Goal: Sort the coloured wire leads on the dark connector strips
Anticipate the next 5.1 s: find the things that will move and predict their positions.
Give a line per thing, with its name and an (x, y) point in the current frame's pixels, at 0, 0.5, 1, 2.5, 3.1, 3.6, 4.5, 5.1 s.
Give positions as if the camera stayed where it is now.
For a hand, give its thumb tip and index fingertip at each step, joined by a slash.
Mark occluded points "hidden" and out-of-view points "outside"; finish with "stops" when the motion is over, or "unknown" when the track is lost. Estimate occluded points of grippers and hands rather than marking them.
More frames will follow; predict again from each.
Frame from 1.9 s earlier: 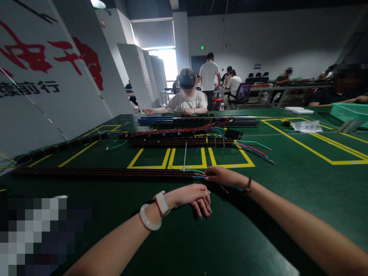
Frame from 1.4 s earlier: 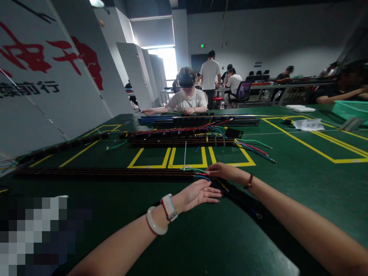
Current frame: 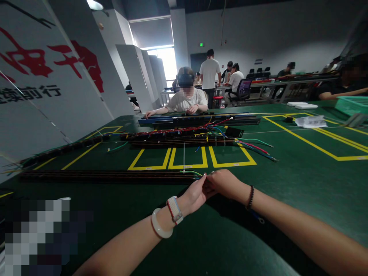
left hand: (207, 176)/(213, 178) (208, 173)/(216, 181) (209, 176)/(216, 179) (213, 178)/(216, 181) (213, 181)/(216, 182) unknown
right hand: (209, 182)/(209, 182) (209, 186)/(206, 182) (214, 177)/(220, 180) (217, 184)/(217, 186) (217, 187)/(213, 183) (213, 192)/(211, 193) (218, 168)/(217, 168) (221, 192)/(223, 190)

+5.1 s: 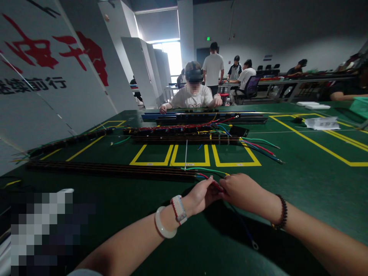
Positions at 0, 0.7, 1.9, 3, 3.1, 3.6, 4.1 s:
long dark connector strip with coloured leads: (120, 171) (115, 170) (117, 170) (111, 171) (111, 171) (108, 173) (106, 171)
left hand: (213, 178)/(218, 185) (213, 179)/(216, 188) (212, 182)/(215, 193) (215, 201)/(212, 215) (213, 201)/(212, 215) stops
right hand: (223, 192)/(224, 191) (204, 164)/(206, 167) (217, 173)/(216, 172) (181, 179)/(180, 168) (179, 183)/(182, 168) (165, 182)/(175, 168) (152, 178)/(164, 166)

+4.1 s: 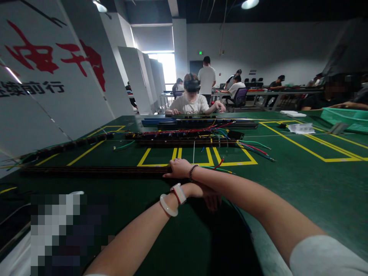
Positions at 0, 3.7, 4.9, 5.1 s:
long dark connector strip with coloured leads: (120, 172) (310, 150) (300, 134) (300, 134)
shorter dark connector strip with coloured leads: (189, 143) (189, 143) (195, 147) (198, 148)
left hand: (219, 194)/(219, 207) (220, 186)/(218, 192) (218, 178)/(217, 180) (201, 159)/(200, 150)
right hand: (163, 178)/(172, 167) (327, 169)/(334, 163) (233, 153)/(239, 147) (233, 154)/(237, 147)

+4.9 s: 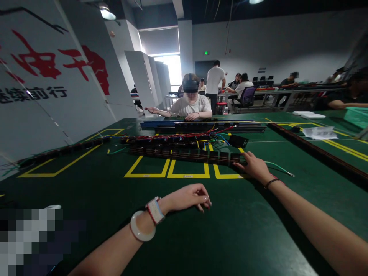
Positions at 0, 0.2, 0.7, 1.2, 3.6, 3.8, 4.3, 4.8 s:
shorter dark connector strip with coloured leads: (189, 156) (192, 157) (192, 157) (182, 163) (151, 180) (151, 180) (149, 180) (137, 181)
left hand: (209, 199)/(209, 200) (194, 172)/(194, 159) (183, 159)/(184, 149) (175, 167)/(174, 155) (210, 193)/(213, 208) (208, 191)/(213, 200) (210, 186)/(215, 187) (209, 189)/(211, 187)
right hand: (234, 163)/(241, 155) (233, 164)/(239, 155) (233, 165)/(238, 155) (227, 167)/(231, 152) unknown

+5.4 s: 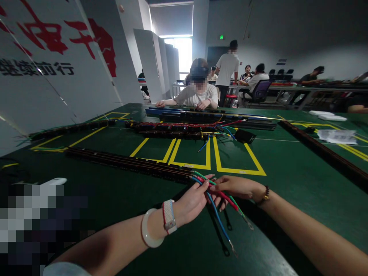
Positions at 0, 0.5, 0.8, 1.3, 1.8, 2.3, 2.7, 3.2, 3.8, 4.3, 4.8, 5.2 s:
left hand: (209, 181)/(214, 176) (209, 180)/(212, 183) (211, 182)/(216, 185) (211, 182)/(215, 184) (210, 181)/(218, 187) (221, 199)/(219, 233) outside (233, 249)/(223, 246) (225, 218)/(217, 222) (223, 213)/(210, 231) (214, 187)/(226, 202) (209, 185)/(217, 191)
right hand: (211, 191)/(212, 201) (208, 193)/(212, 197) (213, 191)/(211, 188) (215, 194)/(211, 188) (212, 189)/(213, 188) (211, 186)/(212, 189) (207, 201)/(214, 196) (208, 199)/(213, 197) (208, 198)/(213, 196) (207, 196)/(215, 195) (210, 191)/(212, 191) (211, 190)/(208, 187)

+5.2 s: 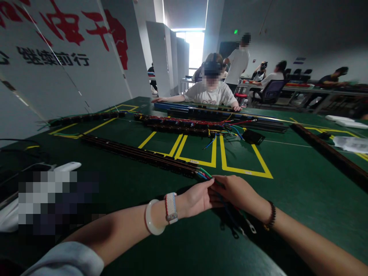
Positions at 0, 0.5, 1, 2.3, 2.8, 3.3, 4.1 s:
shorter dark connector strip with coloured leads: (147, 157) (145, 157) (145, 157) (144, 156) (144, 156) (142, 154) (140, 154)
left hand: (214, 182)/(222, 188) (215, 184)/(218, 186) (217, 185)/(218, 186) (213, 180)/(216, 192) (212, 178)/(220, 186) (213, 183)/(214, 187) (212, 182)/(215, 186)
right hand: (215, 186)/(212, 184) (217, 189)/(213, 181) (221, 190)/(232, 203) (226, 172)/(228, 169) (221, 197)/(211, 193) (217, 169)/(213, 170) (223, 174)/(220, 167)

